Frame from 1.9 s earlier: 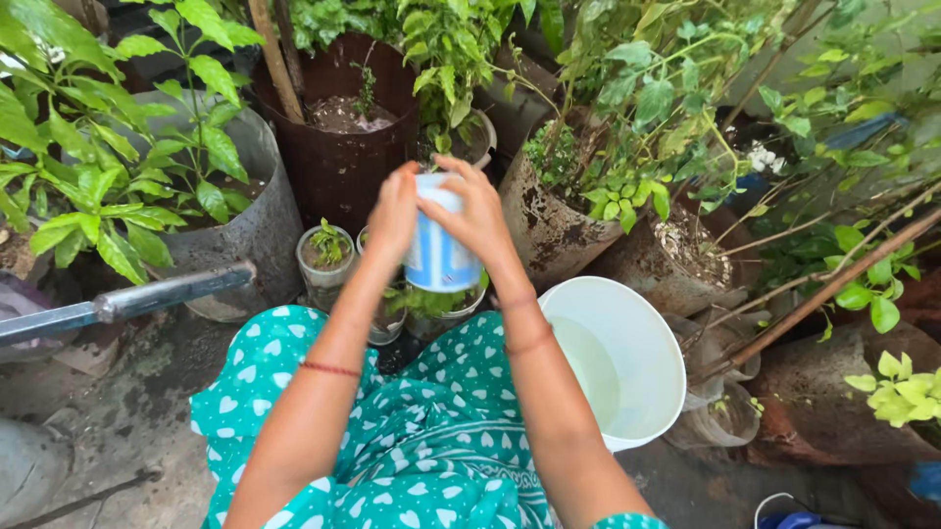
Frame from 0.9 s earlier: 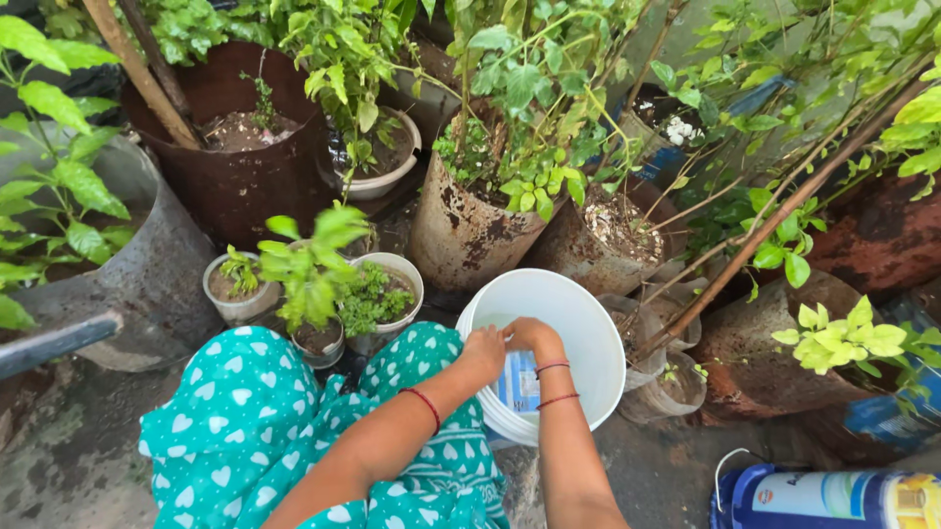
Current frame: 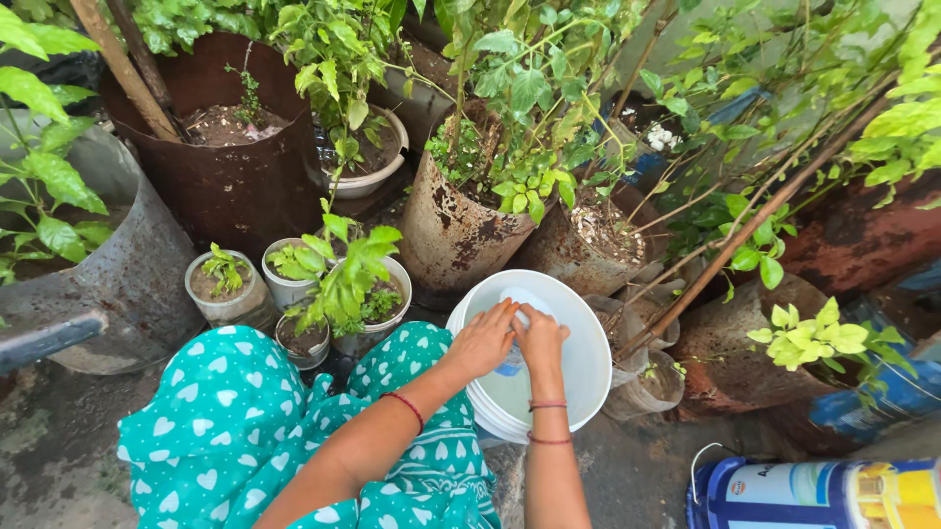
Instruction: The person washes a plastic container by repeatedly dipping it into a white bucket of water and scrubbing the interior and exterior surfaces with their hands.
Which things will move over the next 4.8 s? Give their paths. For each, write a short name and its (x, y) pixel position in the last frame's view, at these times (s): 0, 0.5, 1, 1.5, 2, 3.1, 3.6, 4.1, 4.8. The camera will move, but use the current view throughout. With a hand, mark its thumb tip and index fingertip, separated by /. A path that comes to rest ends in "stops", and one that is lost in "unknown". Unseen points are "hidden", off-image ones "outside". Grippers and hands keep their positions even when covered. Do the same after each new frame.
small blue and white plastic container: (518, 332) (535, 323) (827, 390) (553, 275) (702, 325) (515, 377) (515, 350) (561, 336) (833, 284)
left hand: (510, 335)/(513, 303) (536, 328)/(537, 280) (755, 465)/(835, 418) (550, 234)/(556, 209) (663, 339)/(697, 266) (497, 362)/(491, 348) (508, 346)/(507, 316) (575, 309)/(579, 286) (882, 237)/(906, 209)
right hand: (512, 318)/(517, 307) (539, 328)/(554, 309) (761, 308)/(845, 304) (562, 256)/(575, 245) (666, 342)/(715, 341) (497, 357)/(492, 339) (508, 323)/(511, 315) (574, 318)/(590, 317) (869, 233)/(907, 213)

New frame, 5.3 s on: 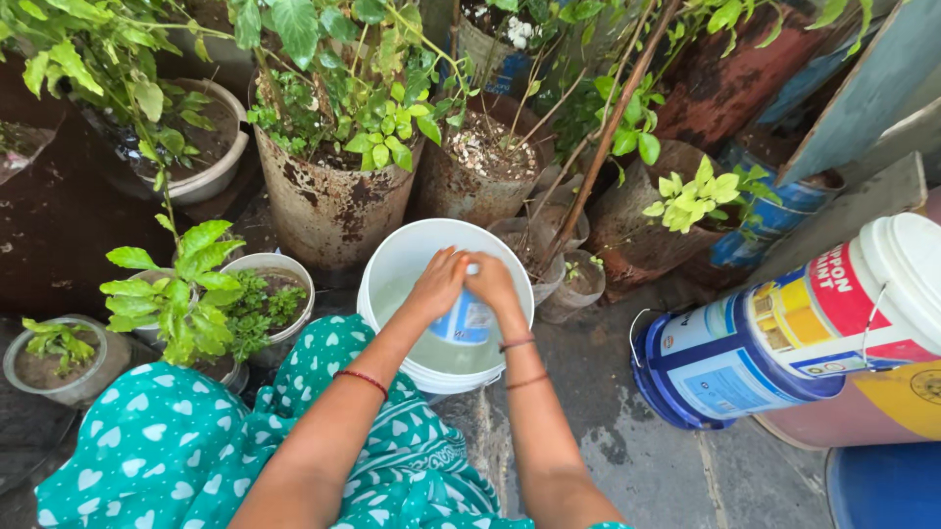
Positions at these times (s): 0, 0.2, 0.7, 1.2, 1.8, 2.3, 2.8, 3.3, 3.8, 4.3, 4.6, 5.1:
small blue and white plastic container: (462, 309) (448, 328) (442, 335) (502, 267) (583, 170) (448, 319) (456, 321) (469, 312) (653, 274) (557, 131) (522, 227) (798, 68)
left hand: (466, 271)/(469, 255) (450, 281)/(441, 274) (435, 301)/(427, 295) (482, 278)/(487, 247) (623, 129)/(619, 109) (453, 272)/(448, 266) (459, 283)/(450, 275) (479, 271)/(486, 248) (600, 327)/(648, 249) (559, 71)/(562, 46) (509, 200)/(515, 167) (721, 82)/(744, 18)
right hand: (460, 267)/(461, 253) (433, 291)/(431, 282) (425, 303)/(421, 289) (480, 270)/(501, 269) (613, 123)/(617, 100) (437, 281)/(439, 278) (447, 291)/(447, 288) (477, 276)/(484, 270) (582, 287)/(638, 289) (564, 96)/(581, 74) (514, 207)/(527, 196) (714, 48)/(739, 31)

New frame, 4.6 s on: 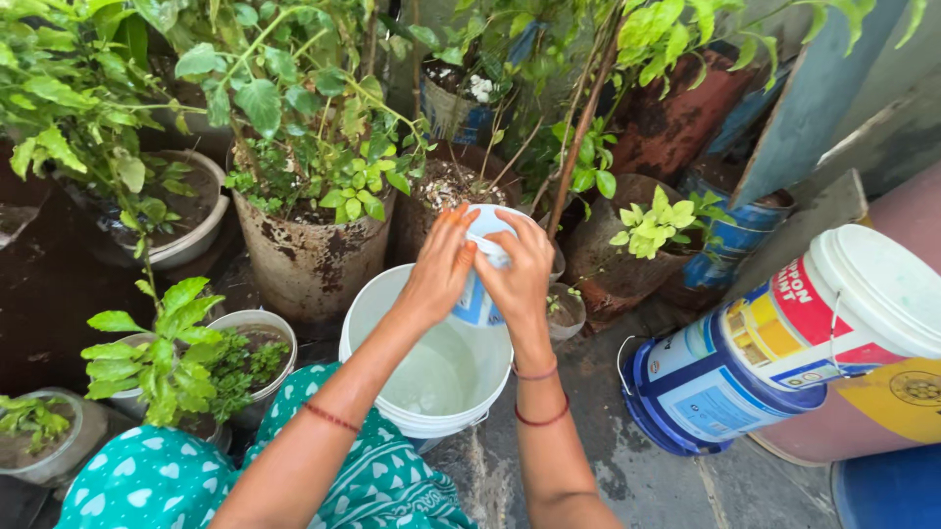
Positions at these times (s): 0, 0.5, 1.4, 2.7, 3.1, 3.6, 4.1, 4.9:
small blue and white plastic container: (484, 267) (695, 115) (434, 379) (621, 314) (494, 334) (430, 381) (434, 377) (467, 321)
left hand: (469, 243)/(472, 212) (632, 131)/(644, 79) (421, 341)/(416, 335) (639, 287)/(641, 251) (492, 303)/(497, 279) (420, 327)/(414, 338) (421, 337)/(412, 337) (449, 340)/(460, 303)
right hand: (474, 249)/(485, 238) (628, 102)/(646, 88) (407, 349)/(411, 340) (623, 277)/(634, 268) (494, 308)/(499, 295) (411, 349)/(415, 348) (413, 348)/(412, 346) (448, 329)/(469, 328)

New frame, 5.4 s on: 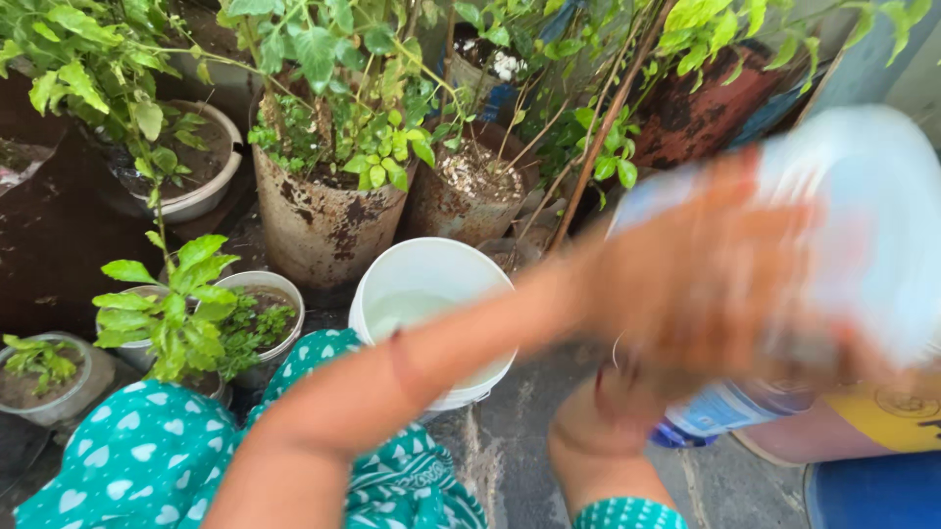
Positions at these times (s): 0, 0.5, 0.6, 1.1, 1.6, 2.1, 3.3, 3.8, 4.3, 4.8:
small blue and white plastic container: (794, 250) (455, 299) (443, 324) (433, 356) (446, 307) (666, 282) (431, 353) (430, 315) (511, 315) (410, 285)
left hand: (719, 238)/(773, 200) (458, 264)/(464, 252) (440, 286)/(442, 274) (415, 323)/(403, 332) (435, 282)/(437, 265) (679, 360)/(726, 293) (416, 328)/(411, 322) (427, 290)/(425, 271) (493, 357)/(521, 299) (385, 212)/(387, 202)
right hand: (711, 186)/(751, 161) (464, 267)/(463, 250) (432, 293)/(426, 284) (417, 333)/(406, 328) (432, 302)/(441, 291) (607, 305)/(669, 309) (419, 332)/(410, 320) (429, 306)/(443, 299) (491, 350)/(534, 337) (394, 243)/(400, 217)

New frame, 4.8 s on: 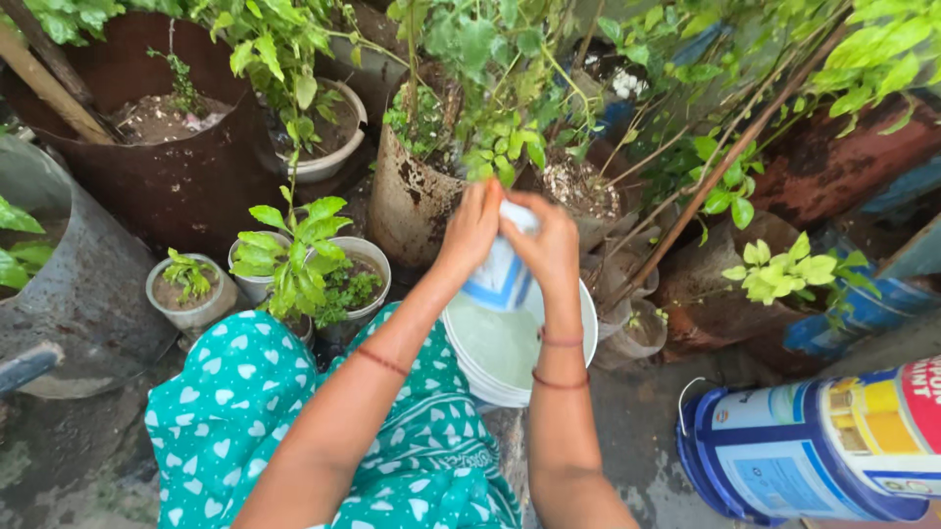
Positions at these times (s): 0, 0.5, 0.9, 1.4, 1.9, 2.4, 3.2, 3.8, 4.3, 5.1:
small blue and white plastic container: (501, 262) (501, 338) (498, 332) (505, 257) (543, 244) (343, 203) (493, 342) (489, 296) (506, 241) (411, 212)
left hand: (491, 187)/(492, 179) (485, 325)/(483, 321) (491, 318)/(482, 302) (500, 245)/(499, 226) (538, 315)/(567, 232) (291, 146)/(296, 137) (474, 320)/(468, 316) (481, 301)/(485, 270) (498, 267)/(495, 210) (368, 154)/(378, 161)
right hand: (499, 217)/(510, 193) (489, 326)/(480, 309) (491, 312)/(489, 301) (501, 257)/(517, 254) (505, 304)/(573, 277) (302, 157)/(304, 138) (478, 311)/(482, 309) (486, 281)/(489, 269) (492, 248)/(533, 249) (385, 197)/(414, 183)

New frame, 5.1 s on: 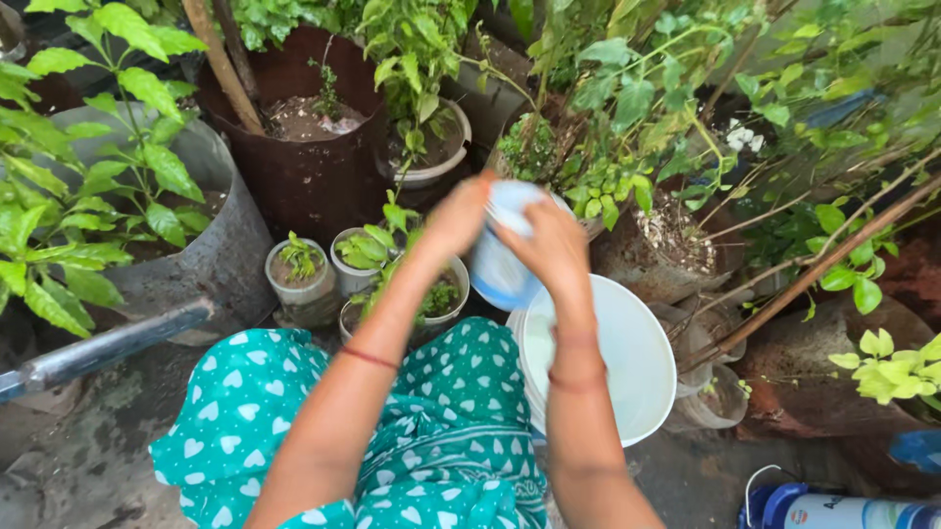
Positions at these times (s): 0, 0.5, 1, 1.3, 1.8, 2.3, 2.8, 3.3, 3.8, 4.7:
small blue and white plastic container: (513, 247) (562, 379) (564, 364) (573, 330) (615, 288) (434, 86) (580, 298) (550, 388) (562, 357) (660, 390)
left hand: (484, 186)/(490, 193) (557, 347)/(557, 331) (551, 346)/(558, 317) (560, 318)/(559, 284) (582, 290)/(580, 222) unknown
right hand: (496, 230)/(525, 222) (556, 354)/(558, 342) (556, 337)/(563, 329) (573, 322)/(591, 312) (593, 308)/(634, 325) (425, 29)/(444, 1) (570, 291)/(586, 290) (538, 362)/(536, 354) (559, 340)/(562, 329) (657, 382)/(697, 409)

